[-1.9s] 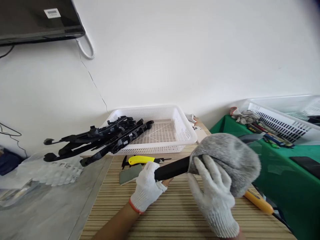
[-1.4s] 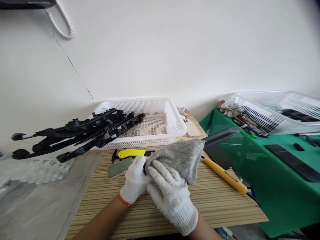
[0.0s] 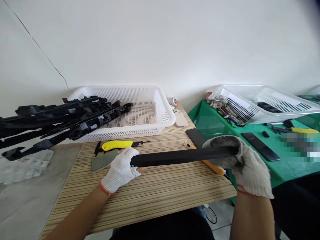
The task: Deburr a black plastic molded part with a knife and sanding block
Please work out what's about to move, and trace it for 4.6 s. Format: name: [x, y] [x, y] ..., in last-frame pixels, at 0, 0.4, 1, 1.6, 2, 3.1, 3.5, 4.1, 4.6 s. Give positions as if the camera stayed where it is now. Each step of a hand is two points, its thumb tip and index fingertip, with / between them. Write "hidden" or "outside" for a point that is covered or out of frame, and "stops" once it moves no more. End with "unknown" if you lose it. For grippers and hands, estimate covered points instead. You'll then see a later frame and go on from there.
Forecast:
long black plastic molded part: [185, 156] [182, 156] [193, 146] [178, 155] [180, 157] hidden hidden [146, 72] [118, 65]
gray cloth: hidden [219, 144] [173, 153] [193, 146] [213, 143] [174, 141] [161, 149] [166, 151] [166, 151]
yellow utility knife: [118, 145] [118, 145] [118, 145] [118, 145] [118, 145] [118, 145] [118, 145] [124, 144] [128, 143]

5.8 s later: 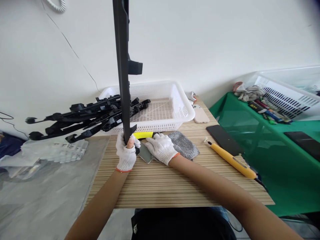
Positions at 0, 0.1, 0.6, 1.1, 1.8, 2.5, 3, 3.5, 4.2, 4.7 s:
long black plastic molded part: [123, 63] [123, 64] [127, 64] [128, 65] [129, 61] [43, 70] [34, 114] [122, 71] [143, 117] [141, 120]
gray cloth: [182, 145] [182, 145] [182, 145] [182, 145] [182, 145] [178, 153] [188, 157] [187, 140] [184, 166] [184, 166]
black caliper: hidden hidden hidden hidden [147, 144] [138, 136] [151, 140] [223, 79] [189, 62] [198, 50]
yellow utility knife: [143, 135] [143, 134] [143, 136] [137, 135] stops
left hand: [133, 136]/[131, 137] [133, 135]/[131, 137] [134, 136]/[131, 138] [134, 136]/[131, 138] [133, 136]/[130, 138] [121, 150]/[126, 143] [116, 160]/[125, 146] [140, 149]/[140, 146] [150, 145]/[148, 151] [154, 149]/[155, 152]
right hand: [145, 143]/[149, 143] [145, 143]/[147, 139] [148, 141]/[149, 134] [149, 141]/[150, 136] [157, 148]/[156, 141] [163, 136]/[164, 140] [177, 143]/[180, 145] [186, 110]/[185, 110] [168, 92]/[169, 94] [181, 81]/[165, 90]

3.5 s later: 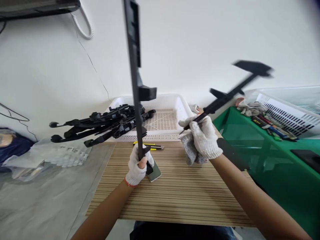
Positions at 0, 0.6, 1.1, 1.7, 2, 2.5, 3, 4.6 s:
long black plastic molded part: [136, 87] [150, 126] [148, 128] [158, 131] [158, 133] [157, 132] stops
gray cloth: [192, 151] [187, 183] stops
black caliper: [224, 99] [192, 90] [198, 84] [160, 109] [160, 112] [158, 112] [157, 111] [155, 113]
left hand: [147, 157]/[146, 153] [156, 154]/[153, 159] [159, 157]/[159, 161] [176, 153]/[173, 155] [175, 154]/[172, 157] [177, 154]/[173, 155] [176, 154]/[172, 157] [176, 157]/[170, 148]
right hand: [191, 122]/[189, 122] [175, 106]/[175, 106] [187, 97]/[172, 104] [162, 115]/[160, 126] [163, 120]/[163, 122] [161, 121]/[163, 124] [159, 122]/[161, 122] [157, 123]/[159, 117]

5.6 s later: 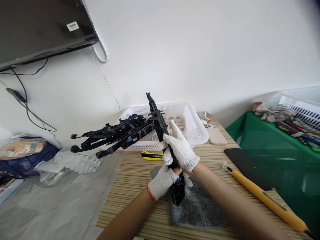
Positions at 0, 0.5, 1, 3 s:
long black plastic molded part: [162, 137] [161, 142] [159, 139] [205, 127]
black caliper: [162, 123] [194, 107] [174, 158] [198, 176]
left hand: [185, 167]/[180, 162] [182, 162]/[179, 164] [180, 162]/[180, 160] [160, 148]/[158, 147]
right hand: [162, 137]/[169, 125] [194, 119]/[194, 113] [178, 168]/[181, 173] [213, 133]/[207, 125]

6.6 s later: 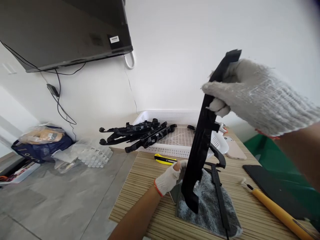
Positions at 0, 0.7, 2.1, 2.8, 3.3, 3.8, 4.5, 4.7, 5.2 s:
black caliper: [218, 185] [218, 185] [218, 185] [218, 177] [221, 175] outside [220, 100] [230, 97] [234, 96]
long black plastic molded part: [205, 130] [183, 124] [185, 132] [184, 133] [184, 138] [183, 142] [190, 140] [193, 142] [194, 141]
left hand: [181, 162]/[198, 170] [191, 166]/[187, 170] [196, 161]/[189, 164] [198, 163]/[190, 165] [197, 163]/[190, 165] [195, 162]/[188, 165] [187, 160]/[187, 171] [188, 160]/[187, 175] [187, 158]/[191, 172]

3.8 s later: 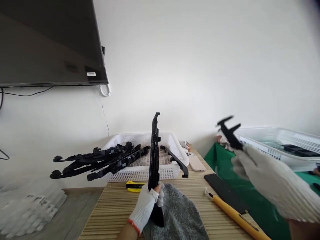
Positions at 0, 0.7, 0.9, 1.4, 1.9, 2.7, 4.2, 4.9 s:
black caliper: [231, 138] [178, 125] [184, 123] [186, 122] [186, 123] [188, 123] [189, 130] [178, 134]
long black plastic molded part: [154, 163] [161, 161] [164, 163] [165, 161] [166, 162] [167, 163] [164, 162] [163, 162]
left hand: [166, 183]/[161, 189] [159, 182]/[161, 197] [160, 182]/[161, 201] [159, 180]/[165, 197] [161, 179]/[166, 198] [161, 179]/[166, 196] [159, 178]/[163, 198] [157, 178]/[163, 195]
right hand: [233, 150]/[226, 144] [185, 131]/[182, 124] [190, 129]/[187, 124] [194, 128]/[191, 126] [194, 129]/[192, 127] [198, 131]/[195, 126] [190, 135]/[189, 126] [185, 138]/[180, 128]

